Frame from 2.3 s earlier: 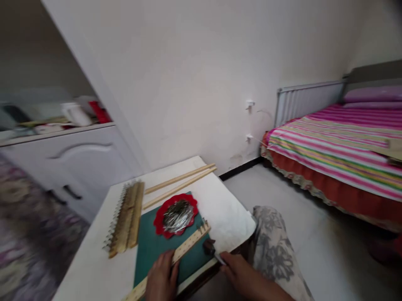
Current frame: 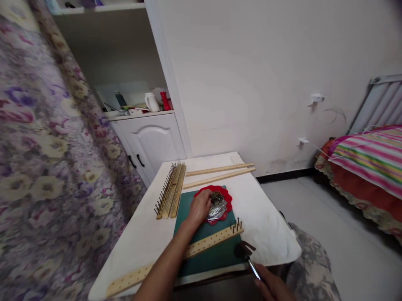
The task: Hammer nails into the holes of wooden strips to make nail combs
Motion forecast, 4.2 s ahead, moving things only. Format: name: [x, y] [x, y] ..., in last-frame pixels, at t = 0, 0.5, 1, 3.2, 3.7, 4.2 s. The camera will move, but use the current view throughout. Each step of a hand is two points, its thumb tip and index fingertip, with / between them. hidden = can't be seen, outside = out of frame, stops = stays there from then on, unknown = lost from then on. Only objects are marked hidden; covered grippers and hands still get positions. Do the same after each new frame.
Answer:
metal nail: hidden hidden hidden hidden [212, 196] [224, 225]
left hand: [211, 201]/[214, 200] [224, 227]/[225, 228] [225, 228]/[227, 229] [212, 200]/[213, 202] [210, 201]/[212, 203] [223, 226]/[223, 226]

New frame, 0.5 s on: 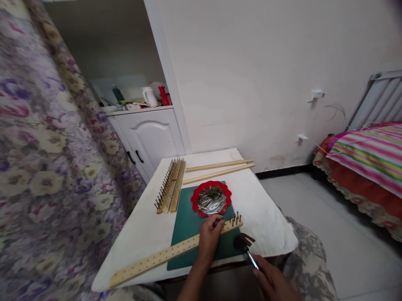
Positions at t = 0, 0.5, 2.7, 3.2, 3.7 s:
metal nail: hidden hidden hidden [211, 191] [223, 219]
left hand: [223, 221]/[224, 222] [224, 221]/[225, 222] [211, 194]/[212, 197] [209, 196]/[211, 198] [222, 219]/[222, 219]

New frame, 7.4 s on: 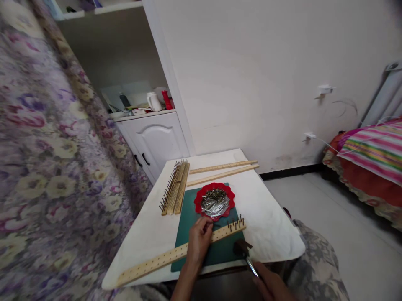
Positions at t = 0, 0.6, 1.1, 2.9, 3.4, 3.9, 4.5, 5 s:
metal nail: [212, 222] [223, 224] [224, 226] hidden hidden hidden hidden hidden
metal nail: hidden hidden hidden hidden hidden [214, 223] [222, 231] [225, 230]
left hand: [211, 225]/[214, 226] [221, 226]/[226, 228] [223, 228]/[225, 229] [207, 208]/[209, 209] [205, 207]/[208, 206] [214, 224]/[214, 225] [224, 231]/[227, 233] [225, 231]/[227, 236]

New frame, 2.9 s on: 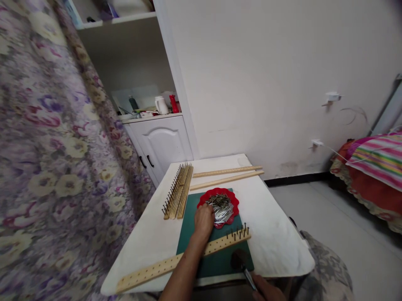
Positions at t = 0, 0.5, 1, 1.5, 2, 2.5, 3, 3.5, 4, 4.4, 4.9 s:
claw hammer: hidden hidden hidden [247, 270] [247, 264] [238, 242] [238, 244] [241, 254] [244, 265] [239, 259] [243, 267]
metal nail: hidden hidden [219, 230] [227, 239] [229, 237] [229, 238] [229, 239] [229, 238] hidden hidden hidden
left hand: [211, 214]/[213, 215] [209, 212]/[212, 211] [218, 231]/[219, 232] [228, 239]/[231, 241] [229, 239]/[232, 244] [228, 240]/[230, 246] [228, 241]/[230, 247] [220, 237]/[222, 242] [211, 199]/[214, 200] stops

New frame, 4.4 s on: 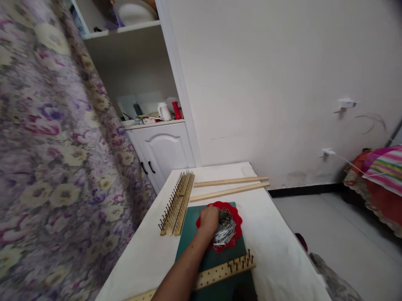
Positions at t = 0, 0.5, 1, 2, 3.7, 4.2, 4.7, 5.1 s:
claw hammer: [243, 295] outside outside outside hidden hidden outside outside
metal nail: hidden [214, 216] [219, 272] [224, 267] hidden hidden hidden hidden
metal nail: hidden hidden hidden hidden hidden [218, 217] [208, 272] [222, 277]
left hand: [214, 213]/[216, 215] [213, 217]/[215, 218] [214, 274]/[217, 278] [222, 269]/[222, 274] [226, 218]/[225, 219] [217, 219]/[218, 220] [208, 271]/[208, 273] [219, 279]/[222, 282]
right hand: [281, 228]/[276, 224] [271, 291]/[266, 287] outside outside unknown

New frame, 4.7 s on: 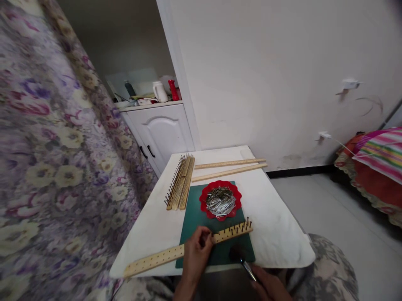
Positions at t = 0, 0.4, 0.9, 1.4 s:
claw hammer: [242, 262] [243, 262] [243, 261] [246, 246]
metal nail: [210, 235] [223, 238] [226, 234] [228, 233]
left hand: [211, 234]/[211, 236] [221, 240]/[223, 242] [224, 237]/[228, 238] [226, 236]/[229, 238]
right hand: [251, 282]/[242, 270] [252, 282]/[243, 274] [253, 282]/[244, 276] [252, 264]/[249, 267]

